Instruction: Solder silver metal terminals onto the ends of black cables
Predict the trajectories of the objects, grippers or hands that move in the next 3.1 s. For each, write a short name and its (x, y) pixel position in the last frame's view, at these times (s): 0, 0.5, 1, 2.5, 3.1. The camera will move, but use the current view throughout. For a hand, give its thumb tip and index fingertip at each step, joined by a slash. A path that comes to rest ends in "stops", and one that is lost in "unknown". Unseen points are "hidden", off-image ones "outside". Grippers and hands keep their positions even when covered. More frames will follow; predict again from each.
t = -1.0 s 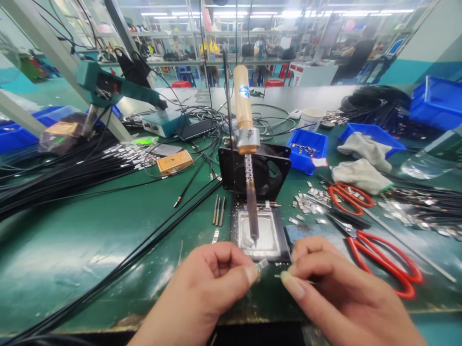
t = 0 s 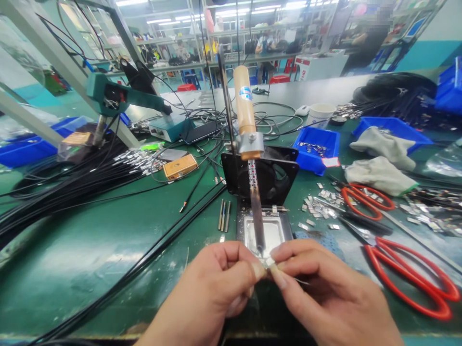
left hand: (270, 268)/(257, 283) (266, 267)/(253, 280) (270, 267)/(252, 280) (267, 265)/(252, 279) (268, 257)/(254, 275)

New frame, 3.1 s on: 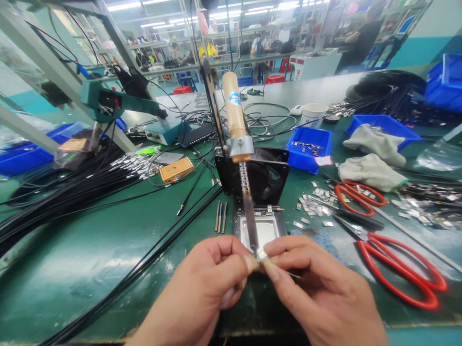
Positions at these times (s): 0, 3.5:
blue square sponge: (318, 237) outside
left hand: (261, 257)/(247, 274) outside/(244, 333)
right hand: (271, 268)/(269, 276) (284, 325)/(283, 338)

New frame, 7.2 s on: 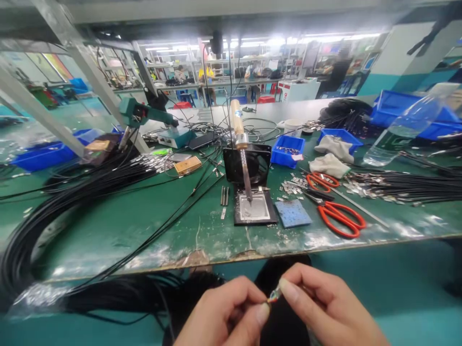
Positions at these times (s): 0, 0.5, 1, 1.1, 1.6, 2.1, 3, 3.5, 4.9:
black cable with silver terminal: (274, 296) (272, 293) (270, 285) (269, 282) (260, 254) (254, 229) (250, 211) (250, 209) (249, 206)
right hand: (277, 280)/(277, 305) (275, 281)/(277, 304) (273, 280)/(272, 300) (273, 277)/(270, 297) (290, 248)/(282, 255) (266, 234)/(266, 232) (260, 219)/(257, 218) (259, 216)/(257, 214) (256, 212)/(255, 210)

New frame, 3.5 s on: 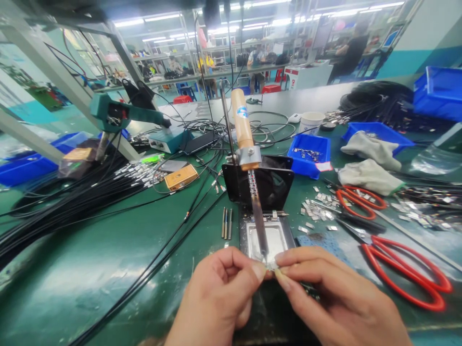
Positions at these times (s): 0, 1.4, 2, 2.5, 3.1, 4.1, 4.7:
left hand: (262, 259)/(254, 279) (263, 255)/(253, 274) (263, 256)/(254, 275) (265, 262)/(259, 281) (262, 258)/(259, 276) (262, 256)/(261, 274) (264, 257)/(262, 271)
right hand: (284, 279)/(284, 284) (280, 272)/(280, 277) (281, 272)/(279, 277) (284, 262)/(280, 278) (271, 255)/(272, 281) stops

